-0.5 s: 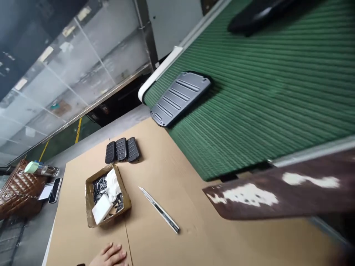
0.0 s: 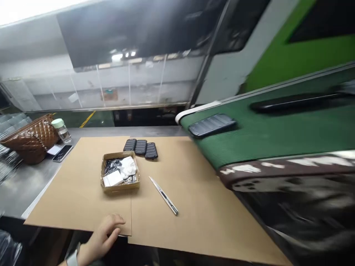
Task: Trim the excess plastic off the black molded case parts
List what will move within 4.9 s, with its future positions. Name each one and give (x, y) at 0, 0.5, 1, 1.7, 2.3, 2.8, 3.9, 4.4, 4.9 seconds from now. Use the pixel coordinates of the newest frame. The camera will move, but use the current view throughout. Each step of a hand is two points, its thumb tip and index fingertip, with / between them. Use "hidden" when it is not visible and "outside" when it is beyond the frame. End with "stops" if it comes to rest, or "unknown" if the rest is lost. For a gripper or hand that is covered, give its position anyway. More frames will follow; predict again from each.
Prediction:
black ribbed plastic case part: (212, 125) (212, 125) (211, 125) (158, 169) (155, 171) stops
left hand: (120, 225)/(127, 221) (81, 195)/(88, 189) (114, 169)/(118, 169) (128, 151)/(129, 151) (104, 156)/(109, 157) (101, 167)/(103, 173) unknown

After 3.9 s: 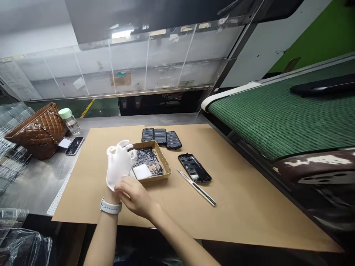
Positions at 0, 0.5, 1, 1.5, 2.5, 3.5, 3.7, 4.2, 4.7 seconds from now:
black ribbed plastic case part: (194, 168) (194, 168) (194, 168) (194, 168) (136, 204) (125, 186) (117, 184) (116, 183) (128, 194)
silver utility knife: (196, 188) (196, 188) (196, 188) (196, 188) (196, 188) (196, 188) (196, 188) (188, 181) hidden
right hand: (119, 190)/(114, 193) (123, 189)/(121, 190) (118, 185)/(116, 189) (122, 196)/(120, 198) (155, 205)/(135, 198) (135, 187)/(136, 174) (131, 190)/(129, 192) (179, 172)/(183, 172) (138, 190)/(132, 177)

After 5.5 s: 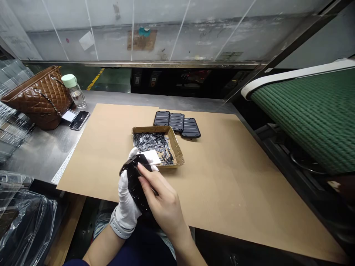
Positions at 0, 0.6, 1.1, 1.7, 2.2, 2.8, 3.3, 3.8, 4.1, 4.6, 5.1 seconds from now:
black ribbed plastic case part: (137, 182) (136, 182) (136, 183) (139, 182) (140, 182) (135, 177) (150, 182) (146, 188) (145, 188) (141, 184) (137, 178)
silver utility knife: hidden hidden hidden hidden (158, 178) (178, 177) (178, 183) (178, 190) stops
left hand: (122, 170)/(136, 161) (121, 171)/(128, 155) (122, 174)/(132, 160) (123, 175)/(132, 156) (133, 180)/(134, 158) (136, 171)/(128, 151) (147, 185)/(146, 170) (147, 194)/(149, 188) (146, 185)/(148, 183) (132, 169)/(138, 166) (126, 166)/(134, 163)
right hand: (143, 178)/(136, 162) (144, 178)/(136, 158) (142, 179)/(135, 159) (144, 179)/(136, 161) (145, 169)/(143, 180) (164, 173)/(167, 171) (161, 189)/(155, 175) (164, 187)/(156, 176) (163, 181)/(155, 175) (146, 166)/(142, 171) (158, 165)/(149, 163)

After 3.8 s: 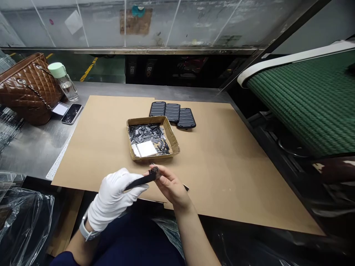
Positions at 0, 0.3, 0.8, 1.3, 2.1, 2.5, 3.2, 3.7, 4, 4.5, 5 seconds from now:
black ribbed plastic case part: (142, 180) (141, 179) (137, 176) (133, 170) (131, 167) (130, 167) (140, 186) (127, 178) (127, 180) (131, 183) (134, 184)
silver utility knife: (182, 185) (182, 185) (182, 185) (182, 185) (182, 185) (182, 185) (182, 185) (170, 183) (151, 172) (147, 174) (139, 174)
left hand: (143, 185)/(145, 179) (141, 176)/(144, 174) (127, 161)/(134, 158) (122, 159)/(129, 155) (121, 160)/(129, 155) (122, 161)/(128, 156) (135, 186)/(134, 175) (129, 179)/(127, 183) (131, 181)/(130, 184) (135, 184)/(135, 183) (139, 182)/(139, 185)
right hand: (159, 177)/(151, 167) (158, 171)/(150, 166) (141, 158)/(137, 163) (154, 156)/(144, 155) (147, 168)/(140, 152) (143, 173)/(137, 150) (150, 187)/(141, 175) (168, 187)/(167, 184) (155, 180)/(150, 166) (151, 182)/(144, 168) (148, 187)/(140, 172)

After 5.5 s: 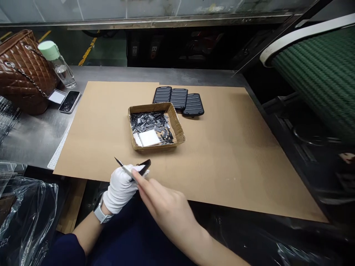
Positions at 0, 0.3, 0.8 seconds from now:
black ribbed plastic case part: (142, 169) (137, 175) (131, 172)
silver utility knife: (128, 171) (139, 160) (151, 162)
left hand: (143, 174)/(144, 171) (141, 172)/(141, 176) (135, 172)/(131, 179)
right hand: (144, 184)/(135, 169) (151, 174)/(142, 160) (148, 165)/(144, 153)

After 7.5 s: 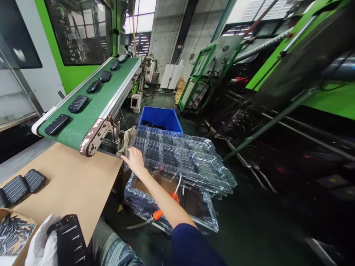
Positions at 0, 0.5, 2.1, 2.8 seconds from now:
black ribbed plastic case part: (69, 241) (111, 195) outside outside
left hand: (61, 218)/(58, 211) (102, 188)/(93, 178) outside outside
right hand: (118, 159)/(122, 155) (112, 177)/(111, 168) outside outside

